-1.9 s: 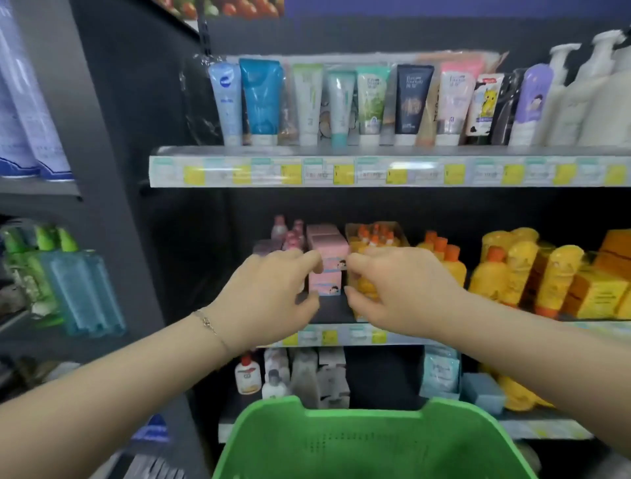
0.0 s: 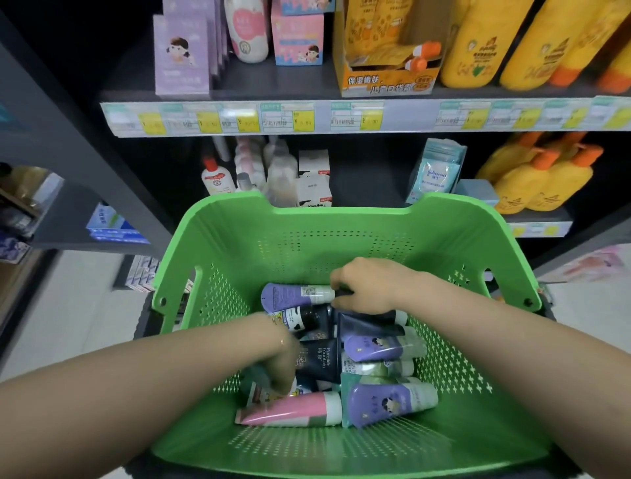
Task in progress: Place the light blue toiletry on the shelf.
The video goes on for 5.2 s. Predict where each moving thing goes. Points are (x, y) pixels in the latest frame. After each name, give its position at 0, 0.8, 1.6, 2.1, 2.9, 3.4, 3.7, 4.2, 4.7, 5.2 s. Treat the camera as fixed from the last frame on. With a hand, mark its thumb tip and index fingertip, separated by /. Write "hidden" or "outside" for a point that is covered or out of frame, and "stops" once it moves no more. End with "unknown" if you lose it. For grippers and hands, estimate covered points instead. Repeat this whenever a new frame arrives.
light blue Nivea tube: hidden (285, 363) (322, 221) outside hidden hidden hidden outside outside outside
left hand: (276, 393)/(278, 374) (288, 342)/(284, 342) (288, 181)/(298, 198) (300, 68)/(314, 12) unknown
right hand: (331, 298)/(333, 286) (333, 320)/(339, 303) (326, 242)/(312, 214) (309, 32)/outside unknown

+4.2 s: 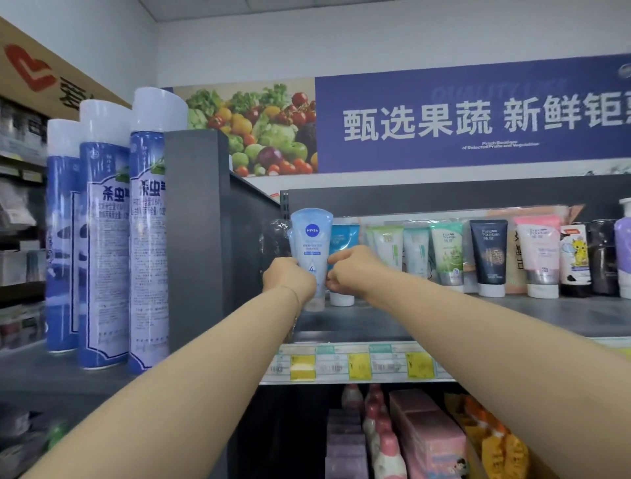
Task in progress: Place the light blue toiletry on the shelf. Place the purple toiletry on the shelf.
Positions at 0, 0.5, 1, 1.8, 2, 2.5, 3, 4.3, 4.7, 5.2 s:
left hand: (304, 276)/(308, 269) (312, 273)/(308, 272) (310, 275)/(299, 273) (370, 284)/(365, 279) (428, 313)/(427, 313) (563, 475)/(549, 478) outside outside outside outside
right hand: (335, 277)/(326, 274) (317, 278)/(305, 272) (315, 283)/(302, 275) (398, 274)/(406, 275) (440, 302)/(444, 301) outside/(556, 476) outside outside unknown

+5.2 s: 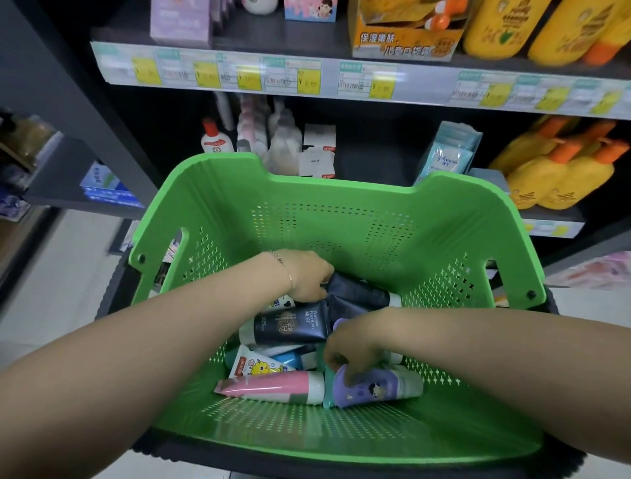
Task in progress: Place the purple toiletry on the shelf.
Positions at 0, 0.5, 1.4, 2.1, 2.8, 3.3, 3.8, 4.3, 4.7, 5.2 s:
purple cartoon tube with white cap: (376, 387) (365, 355) (337, 234) (395, 88) outside hidden hidden hidden hidden hidden
left hand: (329, 289)/(323, 275) (324, 284)/(323, 271) (340, 227)/(323, 207) (410, 51)/(380, 30) outside unknown
right hand: (343, 379)/(344, 366) (351, 330)/(344, 325) (339, 208)/(343, 196) (389, 121)/(379, 65) outside unknown

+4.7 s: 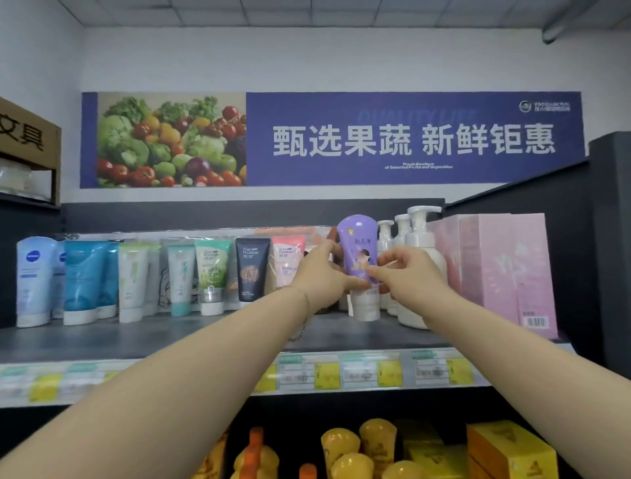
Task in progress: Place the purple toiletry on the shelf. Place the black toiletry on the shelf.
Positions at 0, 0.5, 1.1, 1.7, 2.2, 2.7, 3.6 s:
left hand: (370, 290)/(349, 263) (351, 280)/(353, 269) (341, 285)/(347, 269) (323, 282)/(324, 268) (246, 308)/(247, 303) (53, 428)/(74, 405) outside
right hand: (365, 270)/(372, 268) (374, 279)/(360, 271) (361, 278)/(354, 286) (353, 286)/(359, 292) (243, 308)/(248, 311) (44, 412)/(74, 413) outside

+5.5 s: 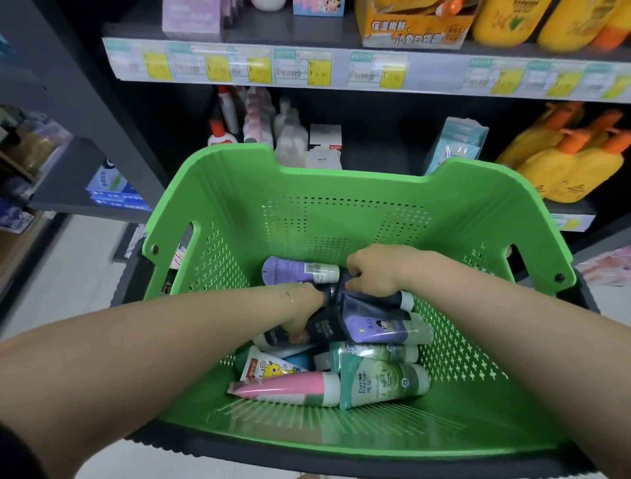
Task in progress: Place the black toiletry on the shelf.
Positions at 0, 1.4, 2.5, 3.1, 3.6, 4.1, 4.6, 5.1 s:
black Pure Fountain tube: (301, 331) (364, 87) hidden hidden hidden outside outside outside
left hand: (305, 334)/(314, 308) (363, 120)/(368, 59) unknown
right hand: (344, 284)/(356, 278) (366, 150)/(360, 105) unknown

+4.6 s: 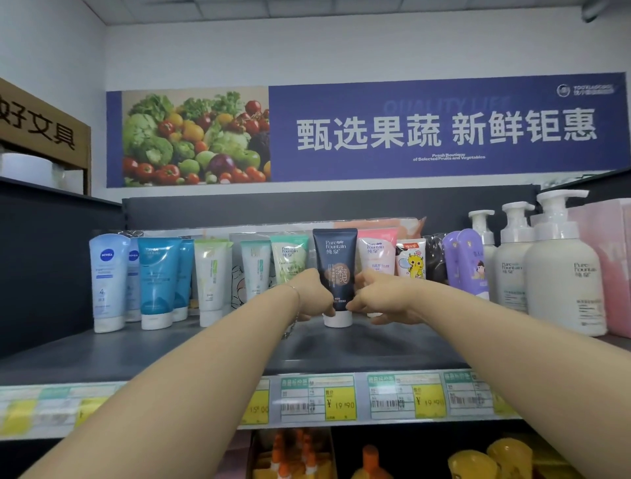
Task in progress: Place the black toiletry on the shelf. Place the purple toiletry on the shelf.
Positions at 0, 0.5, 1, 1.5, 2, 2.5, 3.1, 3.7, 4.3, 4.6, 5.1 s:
left hand: (334, 311)/(325, 294) (304, 295)/(306, 281) (205, 384)/(201, 365) outside outside outside unknown
right hand: (346, 307)/(347, 292) (312, 294)/(312, 277) (206, 390)/(218, 358) outside outside outside unknown

